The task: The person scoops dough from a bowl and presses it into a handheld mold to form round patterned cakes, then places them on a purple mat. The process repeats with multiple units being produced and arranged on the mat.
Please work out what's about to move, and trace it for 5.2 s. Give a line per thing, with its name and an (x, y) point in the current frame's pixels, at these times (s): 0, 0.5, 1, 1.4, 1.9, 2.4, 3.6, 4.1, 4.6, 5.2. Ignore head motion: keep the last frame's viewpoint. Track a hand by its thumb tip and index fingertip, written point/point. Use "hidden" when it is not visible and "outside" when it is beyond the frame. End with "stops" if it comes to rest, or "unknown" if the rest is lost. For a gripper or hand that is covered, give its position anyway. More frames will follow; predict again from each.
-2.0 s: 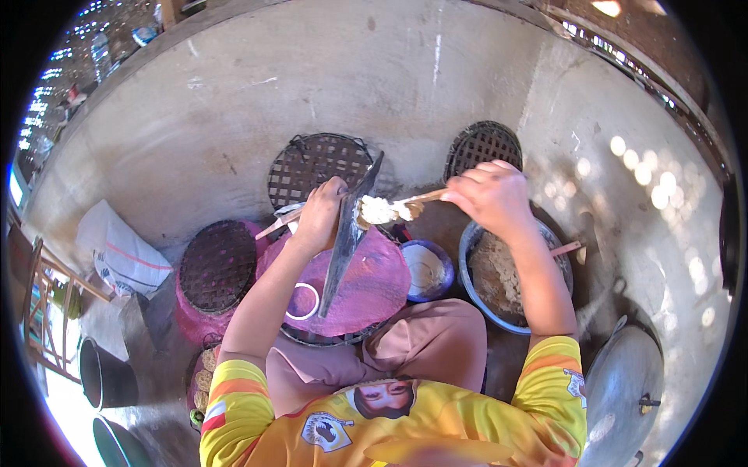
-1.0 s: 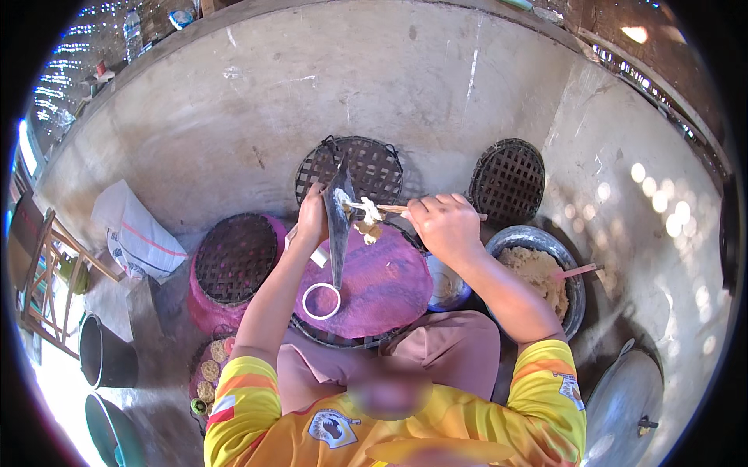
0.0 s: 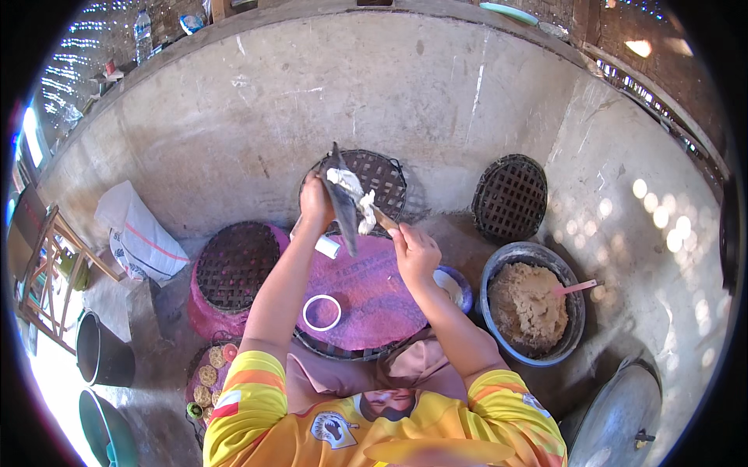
dark wooden press mold with red tube: (341, 193) (351, 196) (268, 163) (335, 251) (328, 282) (419, 324) (553, 286) (505, 297) (447, 282) (373, 285)
wooden plunger with white piston: (323, 243) (329, 246) (308, 245) (406, 330) (396, 295) (440, 342) (588, 309) (537, 310) (475, 291) (405, 294)
wooden spatula stick: (374, 211) (389, 208) (541, 305) (535, 326) stops
left hand: (333, 182)/(326, 175) (341, 172)/(351, 170) (300, 179)/(300, 165) (359, 264)/(372, 251) (325, 296)/(318, 273) (405, 330)/(410, 316) (522, 456)/(531, 438) outside/(584, 466) (481, 462)/(504, 459) (348, 325)/(404, 331)
right hand: (394, 230)/(402, 227) (411, 229)/(418, 226) (536, 294)/(536, 289) (405, 291)/(380, 294) (393, 252)/(396, 233) (447, 300)/(431, 258) (593, 245)/(573, 176) (532, 261)/(515, 204) (469, 247)/(450, 201) (415, 217)/(373, 196)

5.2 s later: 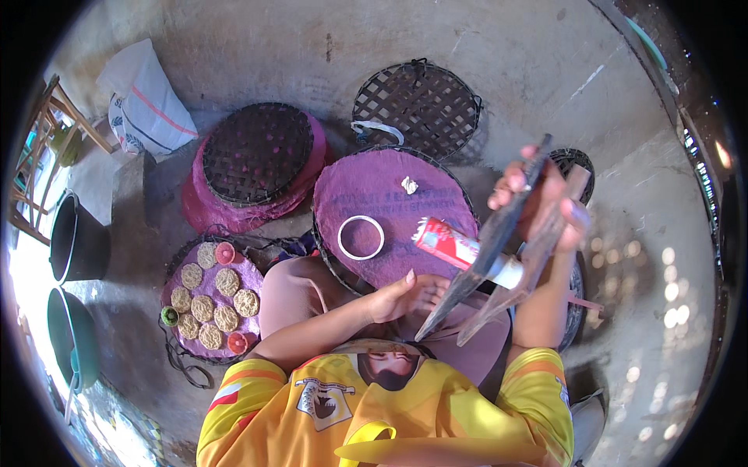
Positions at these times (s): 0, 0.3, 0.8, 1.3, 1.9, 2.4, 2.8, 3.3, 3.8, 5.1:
dark wooden press mold with red tube: (487, 251) (442, 227) (387, 229) (377, 238) (397, 228) (389, 237) (372, 233) (241, 223) (242, 220) (252, 219)
wooden plunger with white piston: (524, 278) (486, 244) (413, 223) (401, 228) (417, 219) (406, 230) (392, 218) (248, 200) (249, 196) (261, 194)
left hand: (410, 274)/(455, 292) (413, 250)/(481, 299) (409, 257)/(443, 267) (391, 260)/(426, 273) (413, 252)/(436, 275) (405, 262)/(426, 288) (398, 264)/(402, 297) (282, 232)/(283, 250) (281, 234)/(282, 250) (286, 229)/(292, 253)
right hand: (576, 205)/(522, 147) (501, 159)/(459, 129) (380, 169)/(379, 173) (348, 155)/(362, 177) (370, 147)/(386, 168) (356, 154)/(371, 169) (409, 169)/(373, 191) (368, 252)/(373, 220) (362, 273)/(379, 231) (365, 276)/(379, 242)

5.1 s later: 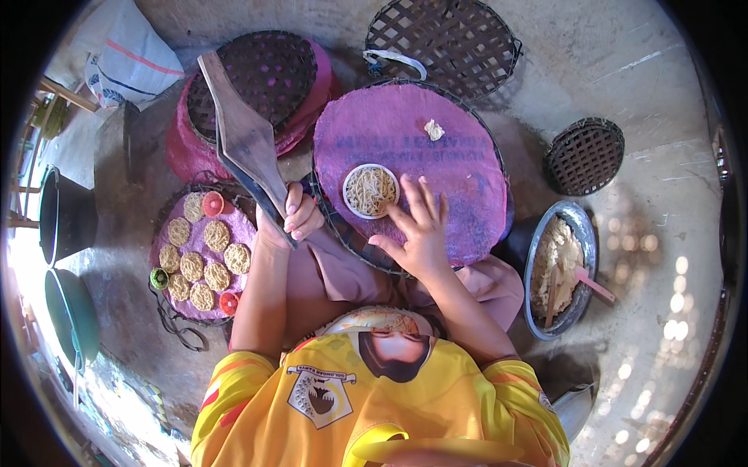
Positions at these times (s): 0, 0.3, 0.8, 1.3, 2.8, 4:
dark wooden press mold with red tube: (234, 173) (236, 169) (268, 154) (468, 290) (450, 151) (473, 178)
wooden plunger with white piston: (245, 140) (251, 136) (300, 143) (485, 305) (479, 159) (514, 257)
white plastic ring: (370, 191) (369, 191) (417, 223) (449, 242) stops
left hand: (277, 183)/(285, 212) (276, 178)/(290, 212) (298, 182)/(325, 227) (436, 298)/(444, 308) (450, 141)/(444, 108) (505, 200)/(510, 178)
right hand: (374, 238)/(392, 198) (370, 224)/(396, 153) (404, 247)/(446, 191) (549, 290)/(527, 252) (475, 285)/(526, 229) (521, 285)/(484, 305)

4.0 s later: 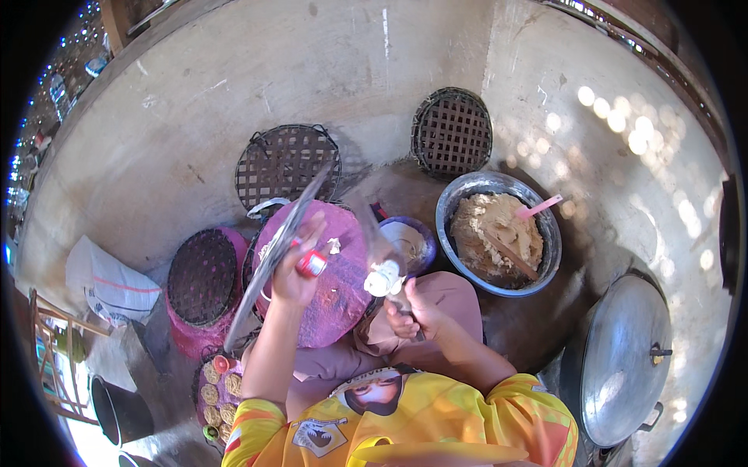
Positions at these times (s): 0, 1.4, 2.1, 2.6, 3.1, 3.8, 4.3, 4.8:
dark wooden press mold with red tube: (278, 251) (298, 251) (317, 227) (266, 197) (251, 236) (359, 209) (265, 251) (234, 269)
wooden plunger with white piston: (383, 266) (376, 289) (410, 272) (326, 247) (319, 281) (280, 302) (263, 312) (254, 324)
wooden spatula stick: (510, 255) (544, 255) (520, 262) (516, 247) (481, 252) (474, 202) (329, 227) (262, 238)
left hand: (306, 245)/(309, 230) (335, 266)/(331, 247) (363, 255)/(352, 218) (312, 218)/(297, 168) (298, 255)/(282, 207) (352, 186)/(362, 180) (284, 240)/(274, 217) (248, 251)/(249, 233)
right hand: (412, 278)/(395, 314) (545, 270)/(545, 265) (519, 268)/(518, 270) (518, 264)/(516, 260) (486, 259)/(487, 257) (495, 233)/(476, 228) (377, 225)/(375, 212) (327, 224)/(326, 211)

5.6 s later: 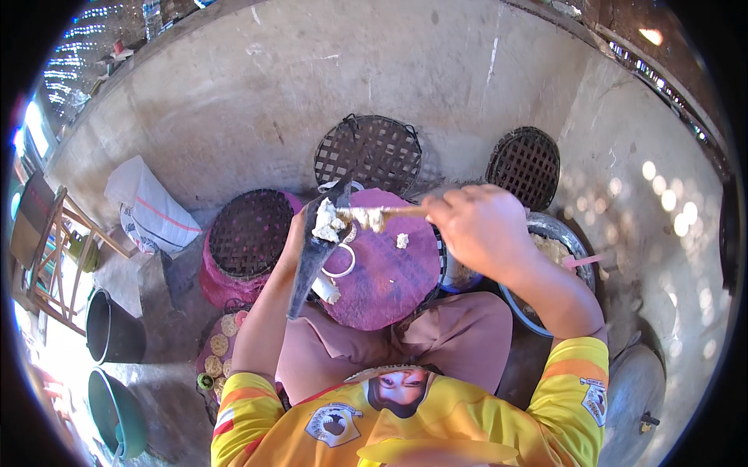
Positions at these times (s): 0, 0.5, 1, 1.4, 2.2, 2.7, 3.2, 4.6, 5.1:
dark wooden press mold with red tube: (318, 233) (315, 234) (322, 221) (317, 201) (346, 246) (362, 253) (367, 246) (344, 243) (366, 245)
wooden plunger with white piston: (321, 286) (321, 280) (320, 283) (334, 281) (440, 271) (395, 257) (399, 260) (360, 222) (378, 230)
wooden spatula stick: (395, 212) (396, 211) (399, 249) (471, 252) (546, 308) stops
left hand: (327, 216)/(334, 206) (328, 209)/(333, 193) (342, 218)/(346, 207) (347, 221)/(348, 209) (353, 251)/(344, 230) (354, 269)/(351, 252) (372, 263)/(358, 237) (355, 253)/(391, 250) (381, 260)/(409, 263)
right hand: (441, 218)/(438, 204) (426, 227)/(428, 214) (428, 260)/(422, 256) (493, 274)/(485, 270) (449, 232)/(428, 236) (392, 260)/(404, 217) (391, 215)/(374, 181) (315, 175)/(332, 202) (331, 183)/(349, 205)

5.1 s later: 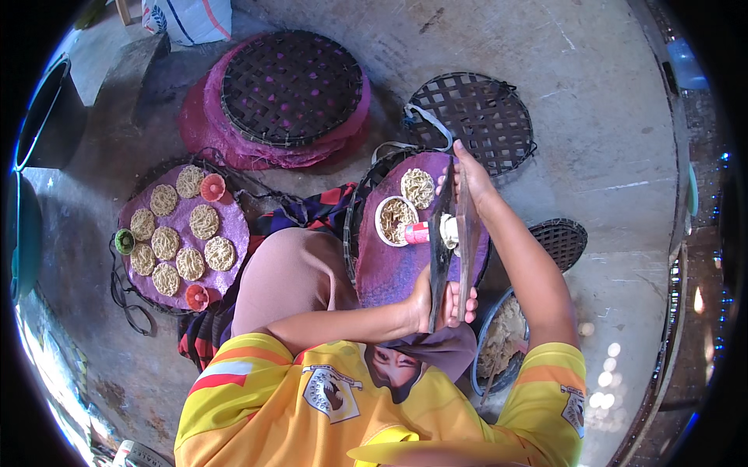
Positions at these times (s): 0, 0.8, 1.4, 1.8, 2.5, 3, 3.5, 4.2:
dark wooden press mold with red tube: (437, 231) (432, 228) (487, 270) (493, 293) (500, 307) (498, 312) (498, 316) (453, 305)
wooden plunger with white piston: (464, 231) (458, 220) (512, 288) (513, 312) (516, 329) (514, 336) (513, 339) (471, 321)
white plastic ring: (396, 221) (396, 221) (396, 221) (396, 220) (395, 218) (396, 221) (424, 242) (390, 267)
left hand: (437, 255)/(470, 293) (445, 257)/(453, 293) (464, 288)/(473, 352) (468, 302)/(466, 368) (469, 311)/(463, 377) (470, 311)/(472, 374) (468, 316)/(477, 377) (438, 324)/(455, 369)
right hand: (459, 136)/(445, 168) (451, 208)/(428, 192) (428, 237)/(425, 209) (417, 247)/(423, 221) (414, 251)/(413, 235) (397, 249)/(415, 223) (412, 256)/(463, 226) (511, 247)/(489, 218)

